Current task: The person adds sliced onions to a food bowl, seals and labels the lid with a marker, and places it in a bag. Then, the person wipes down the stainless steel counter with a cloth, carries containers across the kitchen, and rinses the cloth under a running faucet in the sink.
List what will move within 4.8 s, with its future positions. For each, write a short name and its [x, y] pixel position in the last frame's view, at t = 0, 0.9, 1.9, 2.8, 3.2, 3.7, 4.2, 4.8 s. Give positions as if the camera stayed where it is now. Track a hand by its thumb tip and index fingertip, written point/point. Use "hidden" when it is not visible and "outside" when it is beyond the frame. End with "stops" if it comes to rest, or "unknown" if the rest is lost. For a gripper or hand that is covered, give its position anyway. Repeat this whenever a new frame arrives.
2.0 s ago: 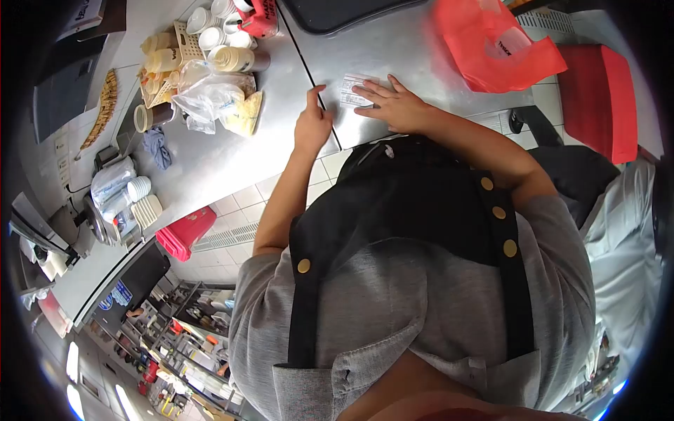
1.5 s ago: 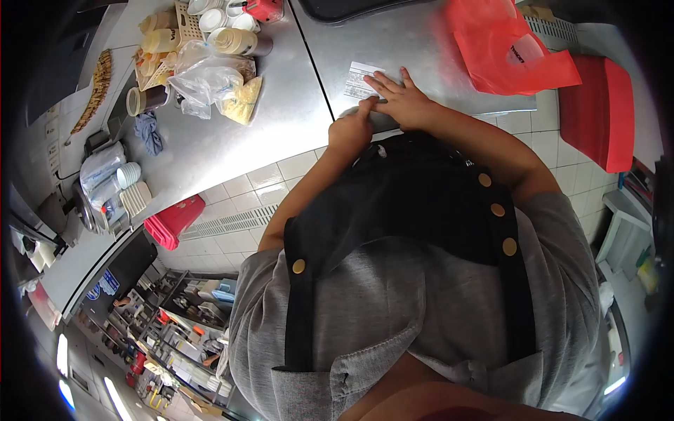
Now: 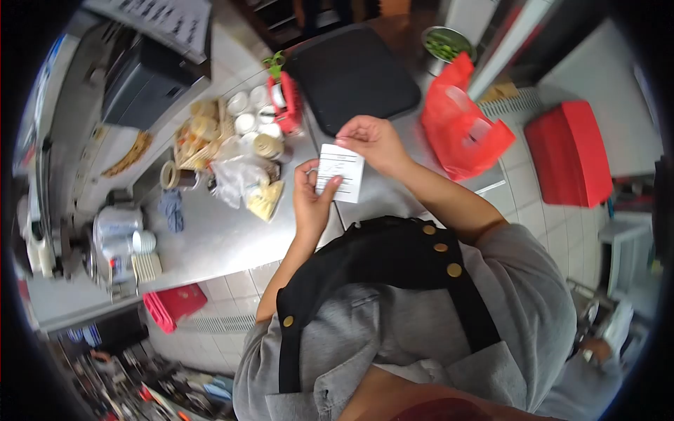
red plastic takeaway bag: [461, 126] [467, 133] [475, 130] [463, 137] [459, 138] [418, 58] [349, 39] [350, 46]
white paper order slip: [340, 174] [488, 132] [478, 120] hidden hidden hidden hidden hidden
left hand: [339, 177]/[323, 165] [485, 126]/[487, 130] [472, 93]/[477, 77] [462, 85]/[456, 58] [448, 97]/[453, 69] [380, 211]/[381, 197] [351, 245]/[349, 234] [270, 265]/[262, 257]
right hand: [341, 143]/[341, 138] [480, 164]/[503, 127] [505, 163]/[508, 146] [481, 135]/[470, 105] [456, 104]/[456, 58] [412, 2]/outside [349, 2]/outside [359, 12]/outside

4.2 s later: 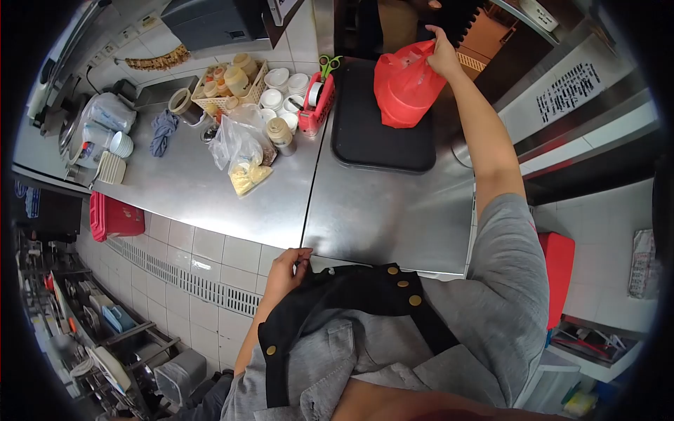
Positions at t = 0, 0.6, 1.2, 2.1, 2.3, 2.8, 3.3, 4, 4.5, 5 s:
blue wiping cloth: [162, 133] [162, 133] [160, 126] [181, 158] [194, 208] [152, 155] [148, 162] stops
left hand: [305, 262]/[308, 251] [223, 239]/[220, 227] [161, 123]/[159, 115] [177, 163]/[177, 155] [182, 209]/[185, 202] [158, 156]/[153, 142] [154, 238]/[150, 228] [108, 257]/[107, 253] [77, 205]/[76, 202] [69, 172]/[73, 172]
right hand: [429, 55]/[427, 27] [434, 72]/[459, 47] [205, 107]/[201, 86] [198, 147]/[198, 130] [193, 143]/[189, 127] [215, 167]/[239, 149] [154, 173]/[150, 149] [111, 204]/[120, 183] [120, 196]/[121, 182] [120, 229]/[119, 225]

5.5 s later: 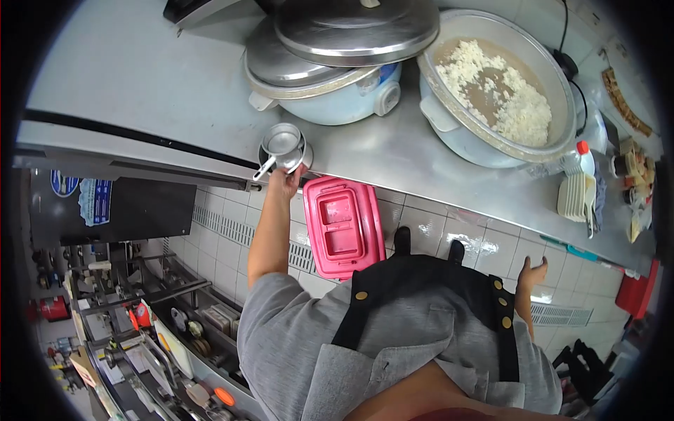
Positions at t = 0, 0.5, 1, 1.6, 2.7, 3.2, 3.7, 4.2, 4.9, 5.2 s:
small steel pot with strainer: [285, 148] [407, 218] [518, 228] [589, 254] [644, 298] hidden hidden hidden hidden hidden
stack of cream containers with utensils: [577, 198] [579, 200] [580, 204] [605, 303] hidden hidden hidden hidden hidden hidden
left hand: [286, 168]/[295, 164] [392, 244]/[401, 239] [501, 247]/[502, 248] [579, 256]/[574, 259] [643, 292]/[640, 295] unknown
right hand: [527, 257]/[546, 257] [561, 210]/[580, 215] [572, 216]/[584, 217] [598, 305]/[598, 305] [627, 347]/[622, 356] unknown

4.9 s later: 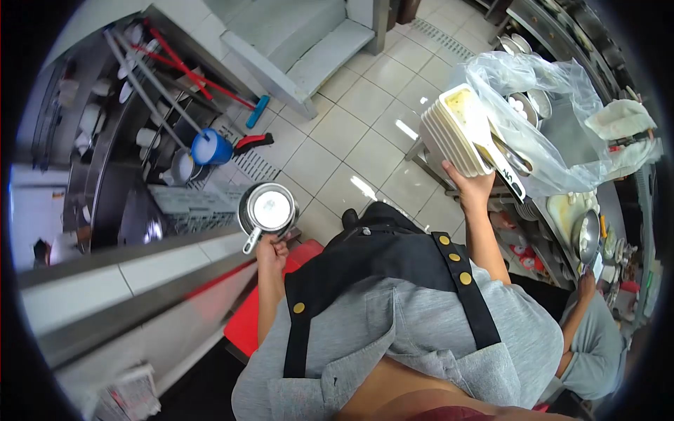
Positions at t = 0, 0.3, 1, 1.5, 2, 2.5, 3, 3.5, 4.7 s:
small steel pot with strainer: [268, 210] [277, 103] outside outside outside outside outside outside outside
stack of cream containers with utensils: [461, 132] [449, 57] outside outside outside outside outside outside outside
left hand: [273, 235]/[278, 230] [273, 134]/[278, 133] outside/[352, 3] outside outside outside outside outside outside
right hand: [445, 165]/[465, 147] [431, 86]/[450, 82] outside outside outside outside outside outside outside

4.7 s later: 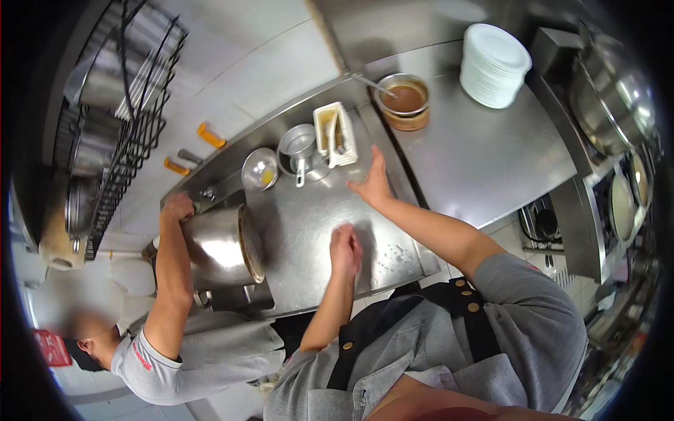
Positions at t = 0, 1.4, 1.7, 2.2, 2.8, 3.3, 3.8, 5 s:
left hand: [349, 224]/[353, 230] [581, 336]/[579, 330] [570, 402]/[569, 396] unknown
right hand: [351, 182]/[378, 148] [501, 414]/[497, 412] [488, 416]/[487, 414] outside outside outside outside unknown

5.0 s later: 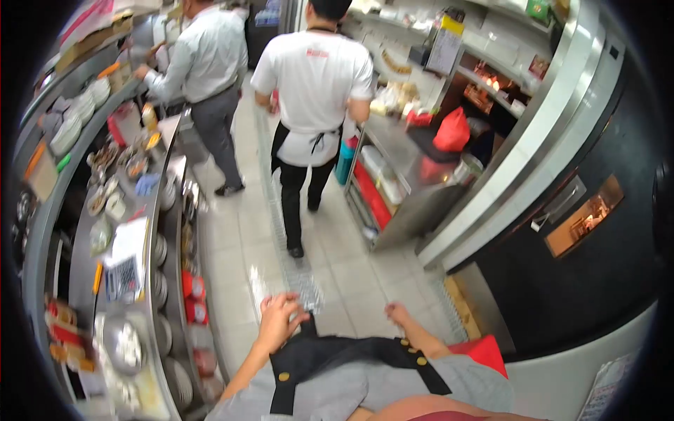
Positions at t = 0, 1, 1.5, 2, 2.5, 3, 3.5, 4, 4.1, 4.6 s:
bunch of clear plastic bags of food: [386, 101] [386, 101] [386, 101] [386, 101] [383, 98] [386, 91] [385, 84] [406, 107] [410, 115] [414, 102]
left hand: [306, 311]/[301, 306] [330, 108]/[327, 102] [306, 88]/[305, 84] [333, 75]/[335, 73] [349, 72]/[351, 71] [358, 73]/[361, 74] [363, 77]/[365, 78] [371, 82]/[374, 83] [373, 84]/[376, 85] [379, 84]/[382, 84]
right hand: [384, 308]/[386, 309] [379, 177]/[379, 179] [353, 188]/[356, 192] [368, 99]/[378, 96] [379, 98]/[389, 90] [386, 91]/[388, 90] [388, 88]/[392, 87] [410, 111]/[416, 108] [415, 119]/[422, 116] [412, 101]/[417, 99]

